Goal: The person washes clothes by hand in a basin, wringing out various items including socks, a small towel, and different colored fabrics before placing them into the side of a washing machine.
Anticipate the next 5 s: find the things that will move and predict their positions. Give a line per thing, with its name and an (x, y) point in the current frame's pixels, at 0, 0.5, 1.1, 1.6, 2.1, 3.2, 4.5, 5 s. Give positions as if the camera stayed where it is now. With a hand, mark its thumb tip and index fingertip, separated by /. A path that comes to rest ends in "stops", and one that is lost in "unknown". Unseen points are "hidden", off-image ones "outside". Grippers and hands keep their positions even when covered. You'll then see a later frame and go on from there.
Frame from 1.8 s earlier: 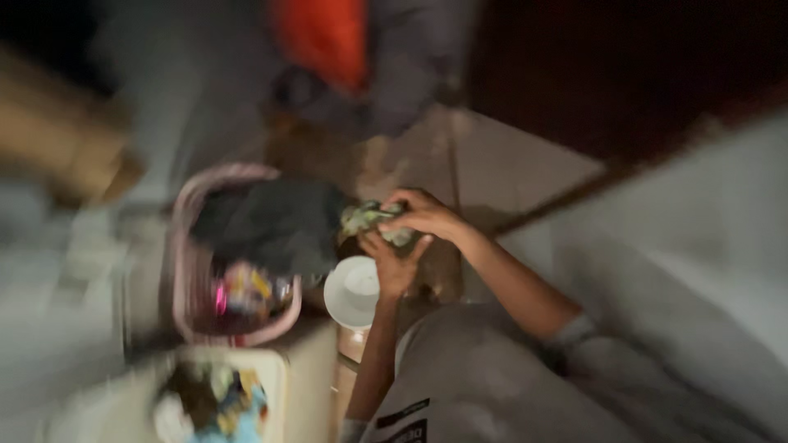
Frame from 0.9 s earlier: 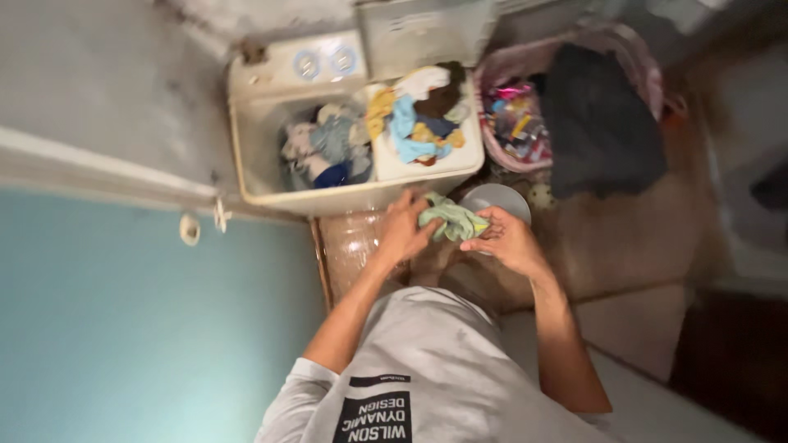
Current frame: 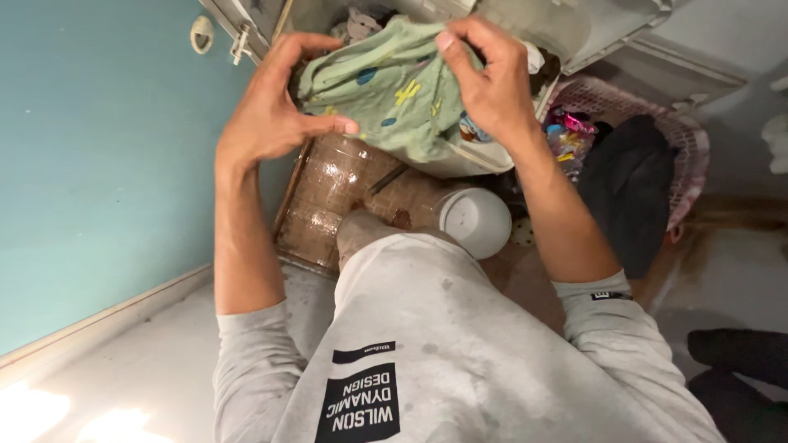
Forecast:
green patterned garment: (384, 89) outside (285, 38) (288, 21) (294, 69) (285, 193) (289, 144) hidden
left hand: (333, 69)/(326, 61) outside outside (247, 44)/outside (320, 92)/(297, 66) (306, 166)/(298, 154) (283, 117)/(272, 112) (267, 100)/(285, 118)
right hand: (437, 47)/(442, 40) outside (323, 97)/(309, 9) (295, 23)/outside (319, 94)/(267, 10) (313, 149)/(267, 103) (299, 178)/(301, 173) (293, 144)/(297, 93)

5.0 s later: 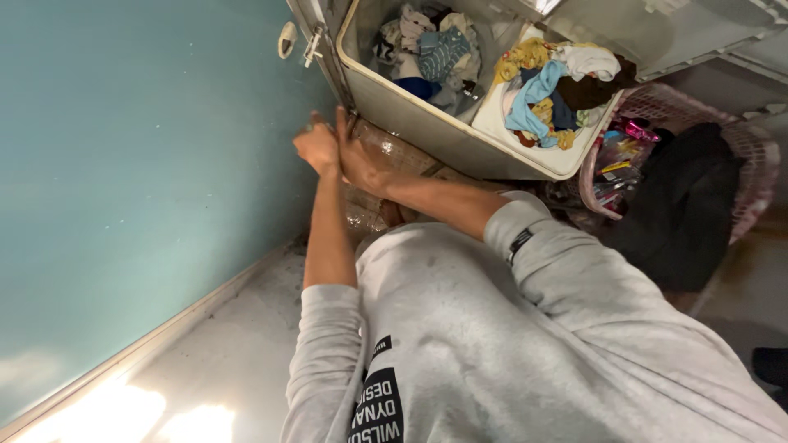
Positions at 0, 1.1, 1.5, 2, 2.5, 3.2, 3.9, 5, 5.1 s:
green patterned garment: hidden (344, 178) (324, 159) hidden hidden (483, 65) stops
small white cloth: (589, 62) (589, 62) (589, 62) (589, 62) (589, 62) (610, 32) outside (434, 136) (442, 139)
left hand: (314, 109)/(330, 127) (347, 140)/(335, 148) (312, 121)/(320, 135) (321, 132)/(323, 135) (358, 56)/(352, 64) (405, 119)/(397, 116) outside/(572, 5) (388, 144)/(392, 136) (402, 142)/(409, 133)
right hand: (337, 155)/(346, 103) (351, 206)/(333, 210) (324, 176)/(335, 143) (332, 173)/(346, 148) (354, 110)/(377, 81) (605, 61)/(606, 51) (570, 43)/(577, 28) (424, 112)/(402, 142) (434, 111)/(394, 144)

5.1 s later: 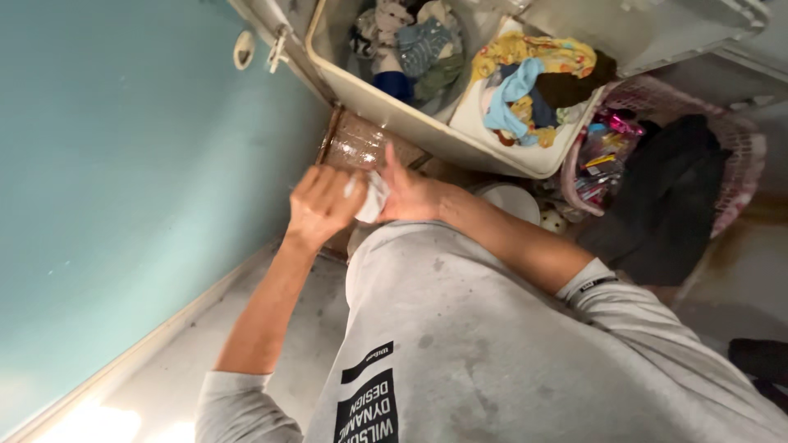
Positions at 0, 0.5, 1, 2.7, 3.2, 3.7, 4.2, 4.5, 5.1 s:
small white cloth: (372, 197) hidden hidden (463, 65) stops
light blue cloth: (511, 98) (511, 98) (511, 98) hidden (541, 41) (475, 38) (463, 113) (437, 120) (407, 74)
left hand: (351, 185)/(355, 177) (358, 196)/(357, 173) (353, 178)/(352, 169) (419, 152)/(405, 126) (482, 37)/(473, 28) outside (428, 132)/(416, 86) (389, 124)/(383, 114) (392, 67)/(339, 28)
right hand: (381, 153)/(346, 185) (368, 225)/(367, 218) (365, 168)/(372, 168) unknown

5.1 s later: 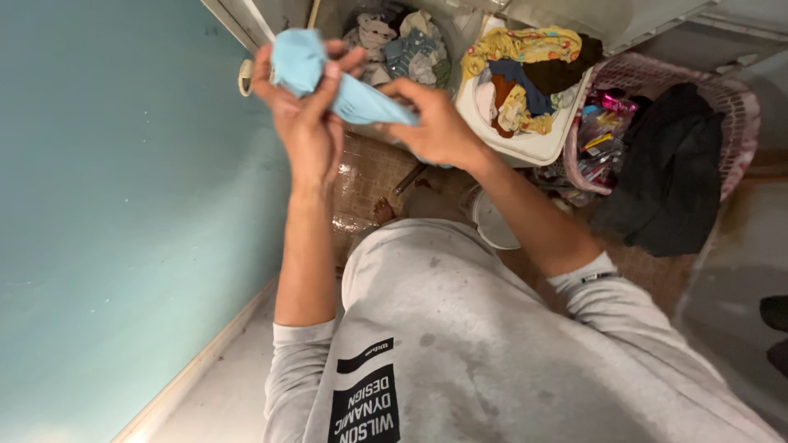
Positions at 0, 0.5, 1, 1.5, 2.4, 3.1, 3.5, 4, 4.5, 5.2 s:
light blue cloth: (335, 86) (387, 111) (339, 137) (378, 159) hidden hidden hidden (395, 85) (456, 46) (456, 46)
yellow patterned cloth: (521, 46) (521, 46) (521, 46) (521, 46) (521, 46) (521, 46) (521, 46) (521, 46) (521, 46) outside
left hand: (339, 75)/(285, 42) (426, 140)/(370, 83) (318, 105)/(318, 88) (388, 171)/(370, 108) (365, 192)/(354, 184) (358, 185)/(359, 175) (357, 184)/(357, 165) (320, 199)/(308, 197) (331, 235)/(320, 236) (418, 147)/(404, 137)
right hand: (378, 136)/(378, 81) (392, 105)/(387, 87) (372, 162)/(375, 131) (376, 188)/(355, 174) (375, 178)/(339, 133) (357, 161)/(323, 145) (354, 160)/(321, 149) (395, 98)/(376, 69) (549, 72)/(552, 42) (539, 52)/(538, 50)

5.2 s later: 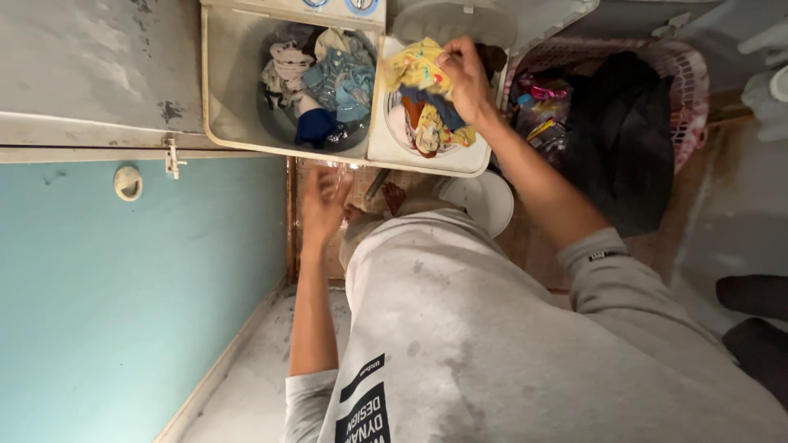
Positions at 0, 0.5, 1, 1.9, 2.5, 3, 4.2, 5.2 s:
yellow patterned cloth: (419, 68) (414, 95) (372, 106) (289, 139) (310, 127) (347, 154) (332, 188) (331, 216)
left hand: (349, 181)/(334, 171) (385, 148)/(370, 133) (326, 131)/(302, 124) (207, 117)/(193, 100) (291, 140)/(242, 94) (298, 159)/(282, 149) (369, 186)/(333, 153) (337, 196)/(335, 177)
right hand: (445, 61)/(445, 57) (429, 86)/(435, 46) (426, 79)/(412, 60) (319, 172)/(326, 147) (255, 113)/(240, 90) (321, 102)/(320, 82) (364, 190)/(317, 169) (342, 174)/(292, 163)

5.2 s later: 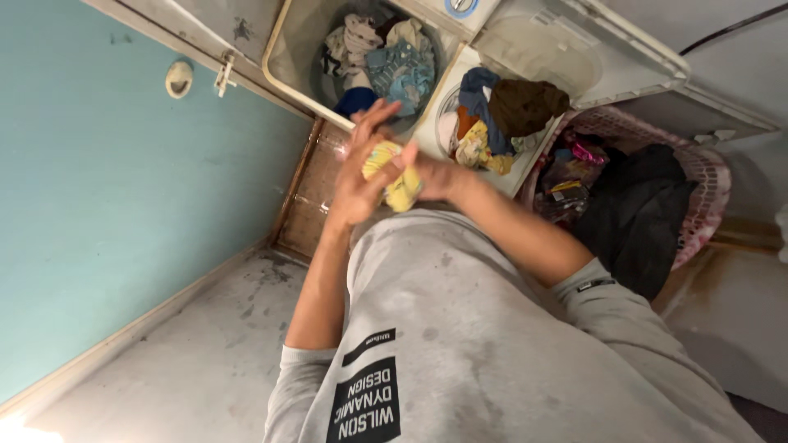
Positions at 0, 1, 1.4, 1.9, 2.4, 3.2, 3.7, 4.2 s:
yellow patterned cloth: (394, 175) hidden hidden hidden hidden (419, 62) stops
dark brown cloth: (526, 106) (526, 106) (526, 106) (526, 106) (526, 106) (526, 106) (535, 78) (540, 97)
left hand: (393, 165)/(396, 148) (274, 205)/(269, 192) (284, 208)/(278, 196) (282, 210)/(277, 204) (282, 215)/(283, 200) (307, 262)/(294, 254) (345, 177)/(335, 172) (513, 139)/(505, 78)
right hand: (413, 143)/(359, 121) (296, 205)/(252, 145) (287, 195)/(241, 175) (273, 196)/(227, 191) (269, 199)/(231, 201) (510, 125)/(535, 83) (562, 80)/(565, 71) (608, 64)/(601, 67)

